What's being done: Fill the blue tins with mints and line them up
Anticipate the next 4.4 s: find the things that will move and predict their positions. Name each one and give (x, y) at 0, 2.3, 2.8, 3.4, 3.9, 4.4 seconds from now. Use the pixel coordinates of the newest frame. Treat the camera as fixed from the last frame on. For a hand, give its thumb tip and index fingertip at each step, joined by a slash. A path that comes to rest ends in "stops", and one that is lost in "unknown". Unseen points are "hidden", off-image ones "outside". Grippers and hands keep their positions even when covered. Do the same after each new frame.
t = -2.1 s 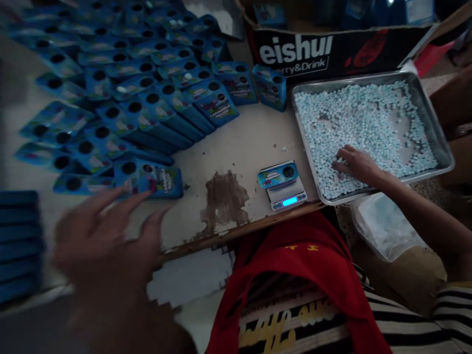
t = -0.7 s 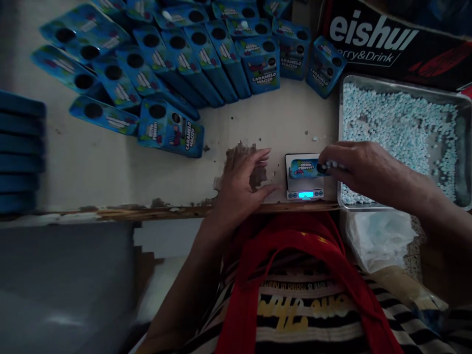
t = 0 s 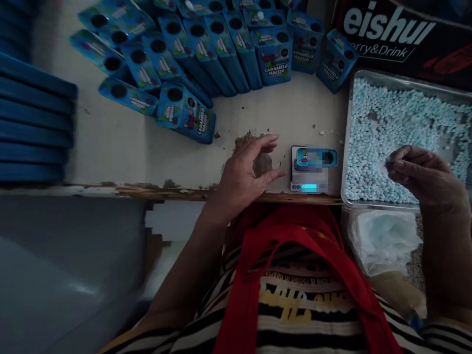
blue mint tin: (316, 158) (9, 42) (28, 55) stops
blue mint tin: (186, 113) (197, 116) (311, 156) stops
left hand: (285, 171)/(278, 138) outside unknown
right hand: (392, 164)/(394, 166) (214, 115)/(215, 113) (321, 159)/(324, 158) (379, 161)/(386, 155) (354, 152)/(355, 147) (334, 155)/(331, 154)

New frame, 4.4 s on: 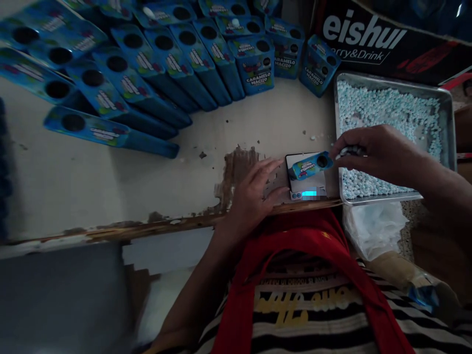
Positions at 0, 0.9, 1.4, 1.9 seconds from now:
blue mint tin: (311, 166) (310, 168) hidden outside
left hand: (285, 184)/(281, 161) (312, 182)/(306, 151) unknown
right hand: (333, 162)/(330, 161) (345, 134)/(348, 126) (273, 64)/(273, 51) (271, 67)/(275, 67)

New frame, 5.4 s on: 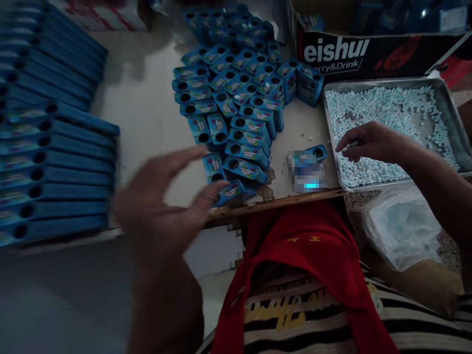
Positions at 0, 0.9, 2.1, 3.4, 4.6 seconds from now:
left hand: (242, 189)/(222, 160) (289, 211)/(284, 186) (299, 177)/(282, 147) (297, 172)/(286, 145) (306, 172)/(297, 146)
right hand: (340, 155)/(336, 152) (325, 142)/(328, 135) (315, 139)/(325, 143) (301, 138)/(306, 139) (315, 141)/(323, 134)

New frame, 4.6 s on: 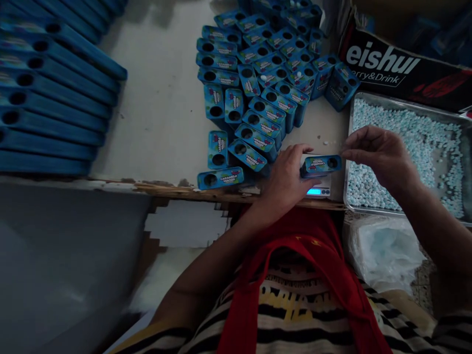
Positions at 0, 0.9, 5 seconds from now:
blue mint tin: (321, 165) outside (75, 36)
blue mint tin: (221, 179) (221, 179) (80, 18)
left hand: (312, 179)/(311, 151) (66, 72)/outside (104, 10)/outside
right hand: (334, 154)/(344, 148) (290, 116)/(281, 115) (342, 132)/(340, 131)

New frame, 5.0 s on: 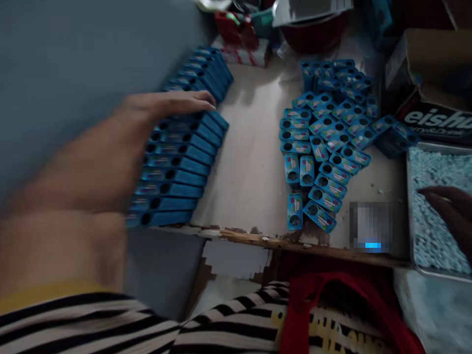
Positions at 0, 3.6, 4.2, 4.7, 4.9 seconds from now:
blue mint tin: (208, 112) (289, 158) hidden hidden hidden
left hand: (223, 107)/(208, 103) (364, 232)/(366, 216) (356, 234)/(353, 212) (337, 236)/(339, 232) (338, 239)/(338, 237)
right hand: (413, 196)/(409, 193) (438, 230)/(439, 230) (410, 223)/(404, 226) (407, 223)/(406, 220) (424, 216)/(431, 213)

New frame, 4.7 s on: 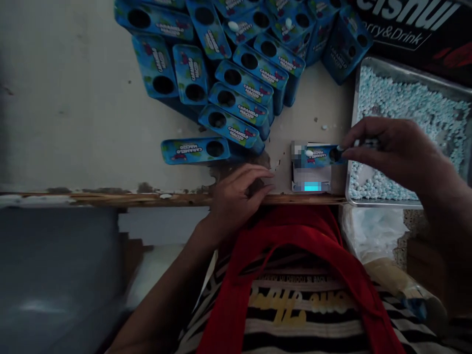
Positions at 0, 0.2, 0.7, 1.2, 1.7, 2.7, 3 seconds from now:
left hand: (271, 182)/(274, 177) (273, 184)/(274, 183) (282, 224)/(286, 221) (287, 227)/(290, 231) (287, 225)/(289, 219) (281, 211)/(285, 201) (281, 187)/(279, 175)
right hand: (341, 152)/(342, 149) (360, 141)/(369, 138) (384, 164)/(395, 172) (389, 202)/(394, 201) (369, 205)/(376, 210) (380, 173)/(384, 175) (373, 174)/(374, 170)

